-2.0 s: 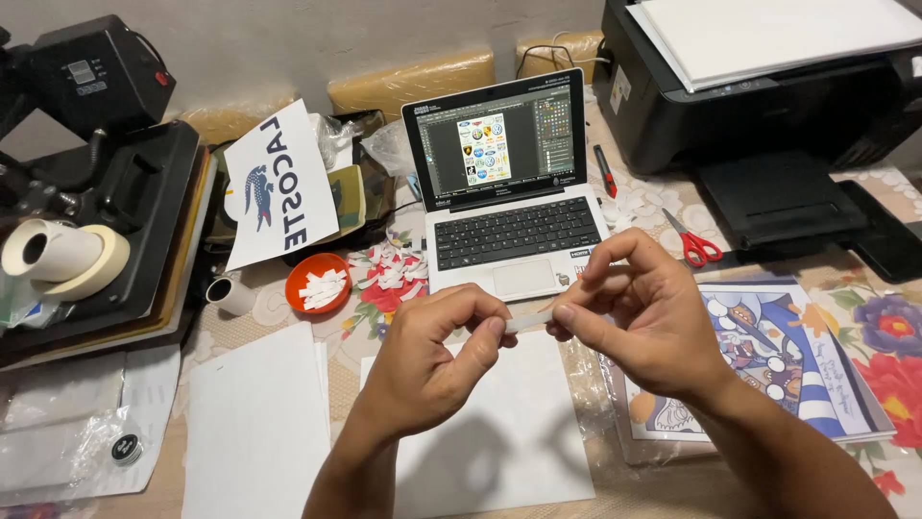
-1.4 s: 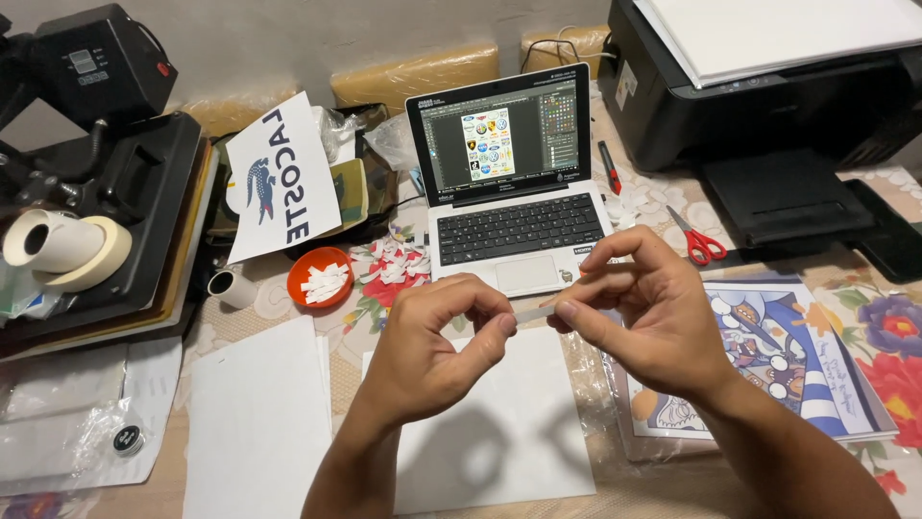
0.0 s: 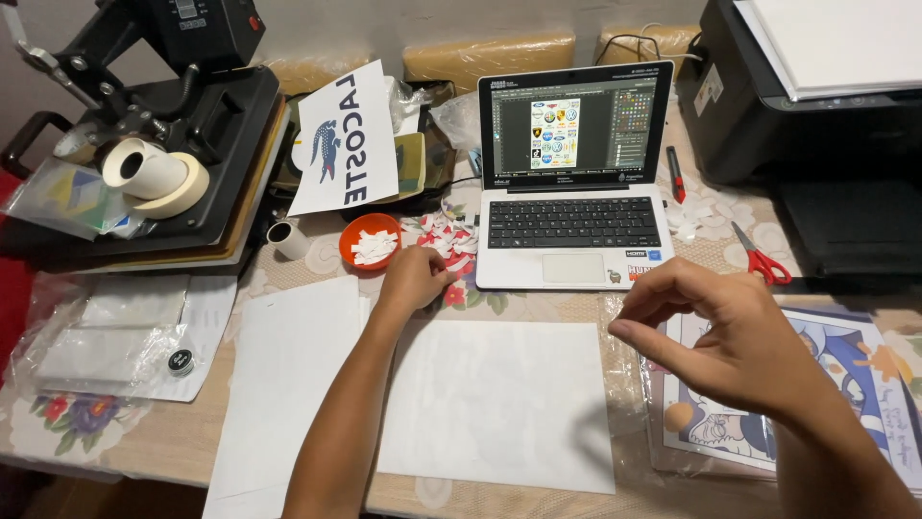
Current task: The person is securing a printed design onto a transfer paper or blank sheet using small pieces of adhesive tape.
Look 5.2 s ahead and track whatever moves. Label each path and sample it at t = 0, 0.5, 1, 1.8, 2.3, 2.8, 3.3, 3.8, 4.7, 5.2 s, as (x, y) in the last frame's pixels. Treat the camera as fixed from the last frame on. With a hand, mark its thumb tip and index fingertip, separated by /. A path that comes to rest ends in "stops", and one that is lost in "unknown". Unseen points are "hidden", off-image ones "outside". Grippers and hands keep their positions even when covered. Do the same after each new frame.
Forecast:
white paper sheet: (496, 402) (496, 402) (496, 402) (496, 402) (489, 402) (467, 331) (473, 280) (472, 252) (467, 239) (474, 222)
left hand: (458, 273)/(444, 274) (423, 241)/(411, 223) (439, 265)/(448, 254) (478, 491)/(468, 483) outside outside/(506, 504) (544, 354)/(534, 322) (551, 322)/(548, 285) (567, 318)/(553, 289) (557, 310)/(544, 276)
right hand: (618, 335)/(628, 316) (607, 341)/(620, 325) (626, 366)/(648, 344) (572, 362)/(582, 324) (567, 358)/(585, 326) (602, 293)/(587, 251) (580, 289)/(590, 252) (595, 317)/(592, 321) (591, 320)/(588, 317) (582, 321)/(594, 326)

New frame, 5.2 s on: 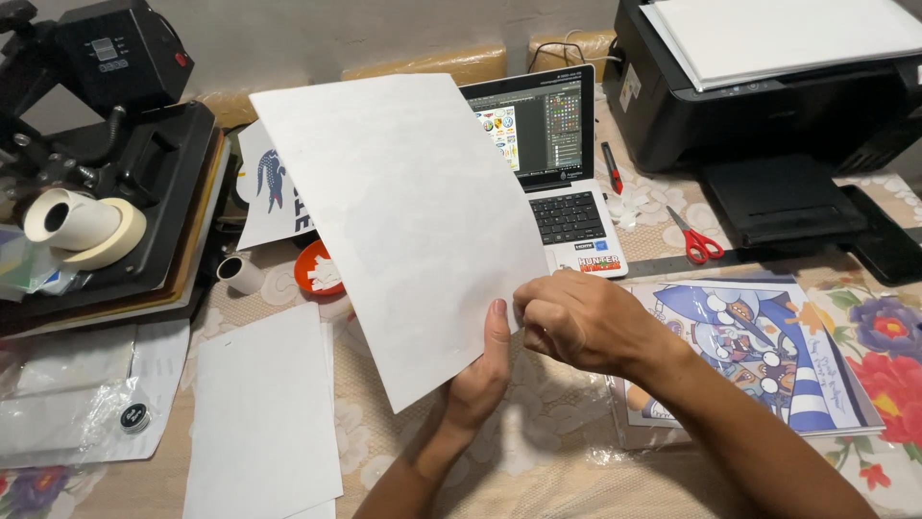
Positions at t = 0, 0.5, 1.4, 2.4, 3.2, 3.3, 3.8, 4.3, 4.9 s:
white paper sheet: (408, 231) (360, 273) (369, 282) (448, 252) (474, 299) (461, 314) (490, 432) (487, 403) (491, 391)
small curled white tape piece: hidden (505, 314) (502, 323) hidden hidden (642, 167) (642, 187) (637, 183) (592, 227)
left hand: (500, 306)/(485, 275) (471, 303)/(440, 282) (447, 319)/(433, 307) (487, 346)/(484, 338) (422, 420)/(386, 348) (397, 484)/(371, 412) (396, 428)/(413, 386) (399, 421)/(408, 379) (399, 365)/(368, 344)
right hand: (527, 313)/(536, 316) (521, 328)/(525, 325) (508, 326)/(508, 327) (539, 323)/(523, 275) (629, 207)/(645, 194) (646, 188)/(665, 180) (659, 181)/(657, 178) (639, 197)/(644, 181) (597, 235)/(620, 241)

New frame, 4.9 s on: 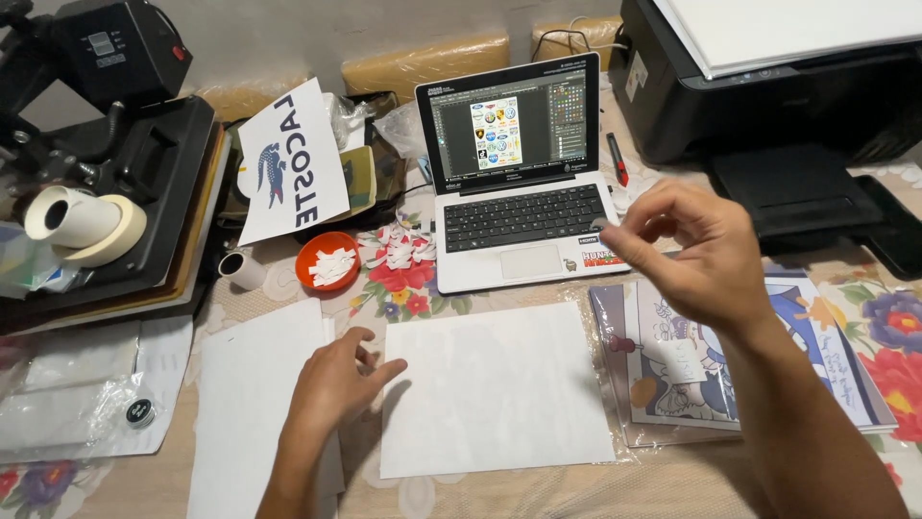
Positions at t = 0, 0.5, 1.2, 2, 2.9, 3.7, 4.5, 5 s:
small curled white tape piece: (599, 226) (538, 286) (545, 297) hidden hidden hidden hidden hidden
small translucent tape strip: hidden hidden (423, 243) (520, 324) (523, 328) stops
left hand: (403, 363)/(372, 342) (407, 274)/(403, 266) (407, 255)/(413, 249) (507, 337)/(514, 328) (510, 347)/(517, 340) (516, 349)/(522, 342) (517, 353)/(522, 348) (520, 358)/(524, 352)
right hand: (604, 235)/(628, 241) (548, 291)/(547, 283) (527, 308)/(551, 304) (526, 336)/(557, 316) (529, 347)/(558, 322) (529, 349)/(561, 322) (529, 351)/(564, 324) (531, 357)/(568, 331)

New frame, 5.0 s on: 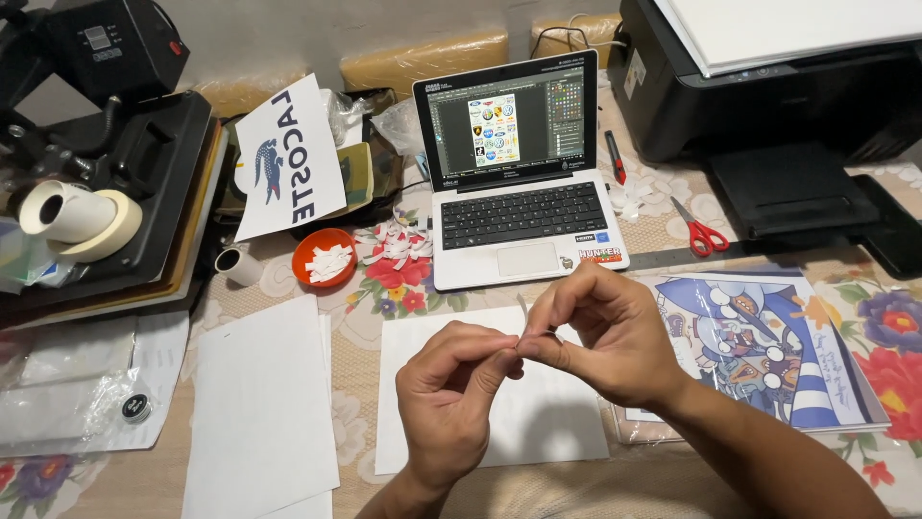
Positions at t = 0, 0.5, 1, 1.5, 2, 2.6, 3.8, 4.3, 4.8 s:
small translucent tape strip: (523, 324) (521, 328) (527, 338) (525, 345) (527, 351) (512, 356) (509, 334) stops
left hand: (513, 352)/(517, 346) (516, 361)/(524, 353) (518, 368)/(521, 362) (513, 368)/(520, 369) (533, 384)/(515, 356) (516, 365)/(509, 356) (480, 336)/(487, 337) (486, 342)/(506, 344) (503, 342)/(508, 348)
right hand: (524, 351)/(561, 325) (523, 357)/(559, 329) (519, 366)/(548, 318) (517, 368)/(518, 302) (518, 366)/(536, 306) (515, 362)/(526, 314) (536, 335)/(525, 278) (522, 342)/(546, 295) (525, 340)/(548, 302)

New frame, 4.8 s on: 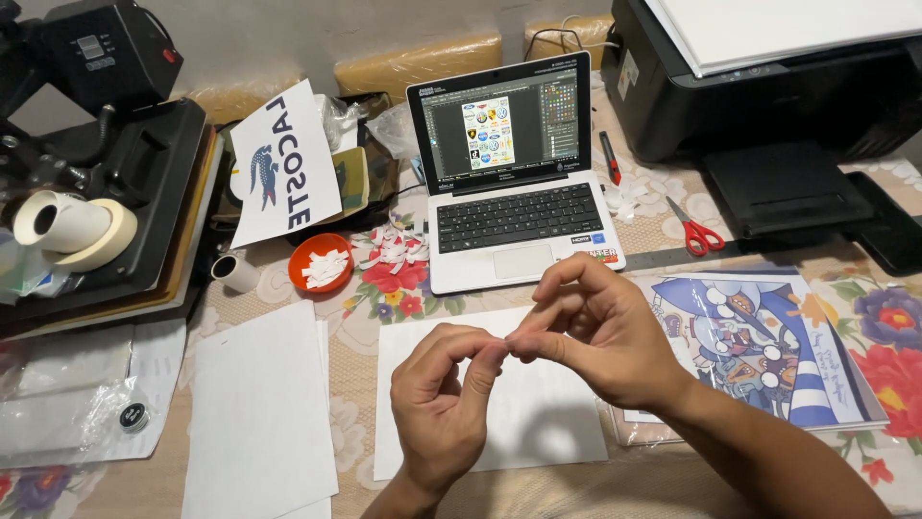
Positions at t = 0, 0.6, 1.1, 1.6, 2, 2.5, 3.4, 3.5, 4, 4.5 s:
small translucent tape strip: (509, 343) (501, 351) (506, 345) (504, 351) (506, 346) (487, 332) (501, 326) (501, 328) (367, 282) hidden
left hand: (497, 346)/(502, 352) (438, 340)/(463, 361) (483, 344)/(490, 355) (487, 345)/(496, 360) (477, 342)/(487, 357) (450, 332)/(461, 349) (460, 332)/(477, 328) (471, 334)/(478, 336) (336, 293)/(347, 296) (293, 270)/(306, 273)
right hand: (518, 343)/(541, 305) (523, 338)/(541, 303) (527, 335)/(524, 290) (515, 349)/(524, 296) (525, 336)/(519, 292) (533, 314)/(528, 264) (532, 317)/(546, 268) (531, 319)/(545, 269) (540, 297)/(548, 251) (523, 318)/(521, 294)

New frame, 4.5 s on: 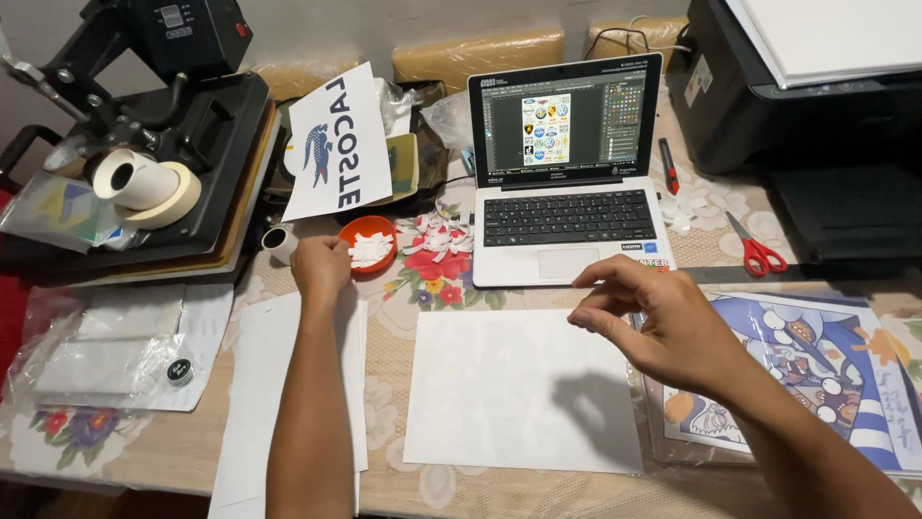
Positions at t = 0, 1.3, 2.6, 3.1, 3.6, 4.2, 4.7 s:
white paper sheet: (519, 388) (519, 388) (433, 257) (423, 254) (483, 285) (503, 279) (506, 276)
left hand: (338, 249)/(350, 253) outside/(508, 492) (549, 452)/(512, 362) (477, 362)/(478, 354) (500, 348)/(483, 360) (513, 340)/(518, 323) (512, 339)/(513, 310)
right hand: (577, 321)/(576, 295) (576, 361)/(590, 328) (551, 320)/(555, 296) (558, 353)/(592, 325) (570, 377)/(574, 381) (576, 383)/(569, 385) (575, 383)/(574, 378)

